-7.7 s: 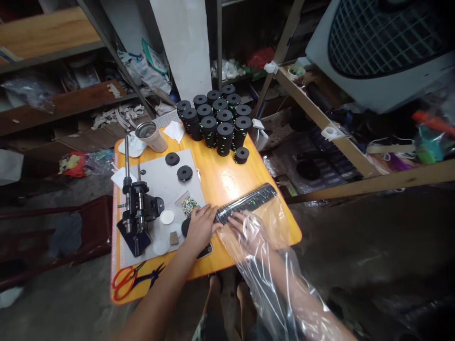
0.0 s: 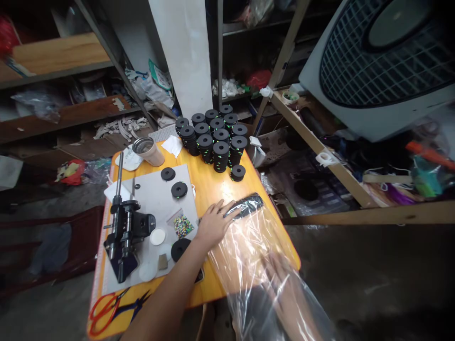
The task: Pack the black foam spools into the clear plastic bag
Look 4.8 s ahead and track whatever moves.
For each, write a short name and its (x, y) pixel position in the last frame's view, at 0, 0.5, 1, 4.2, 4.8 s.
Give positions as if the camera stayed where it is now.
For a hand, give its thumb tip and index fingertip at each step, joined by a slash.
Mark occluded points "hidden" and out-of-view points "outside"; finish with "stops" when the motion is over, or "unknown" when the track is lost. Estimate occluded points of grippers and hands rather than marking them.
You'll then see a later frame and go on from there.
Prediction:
clear plastic bag: (257, 270) (253, 260) stops
short stack of black foam spools: (237, 172) (237, 172) (237, 172) (210, 183) (210, 183)
tall stack of black foam spools: (236, 152) (236, 152) (236, 152) (246, 163) (234, 165)

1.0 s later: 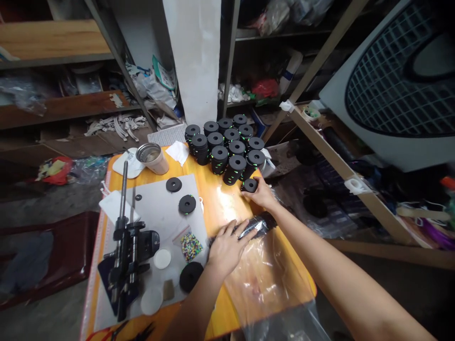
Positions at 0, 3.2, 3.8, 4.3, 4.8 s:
short stack of black foam spools: (250, 187) (221, 197) stops
tall stack of black foam spools: (252, 164) (260, 177) (255, 184) stops
right hand: (242, 193)/(252, 178) (254, 191)/(254, 182) (259, 184)/(257, 172) (256, 184)/(256, 171) (255, 188)/(257, 171)

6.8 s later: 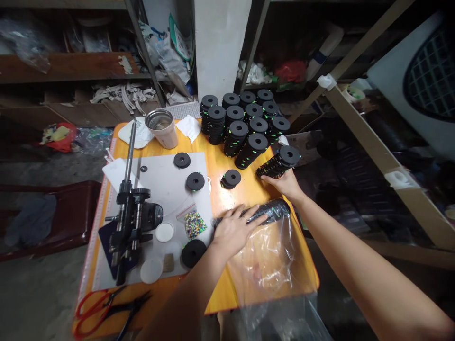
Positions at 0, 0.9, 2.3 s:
right hand: (261, 176)/(273, 160) (264, 174)/(271, 167) (284, 185)/(297, 165)

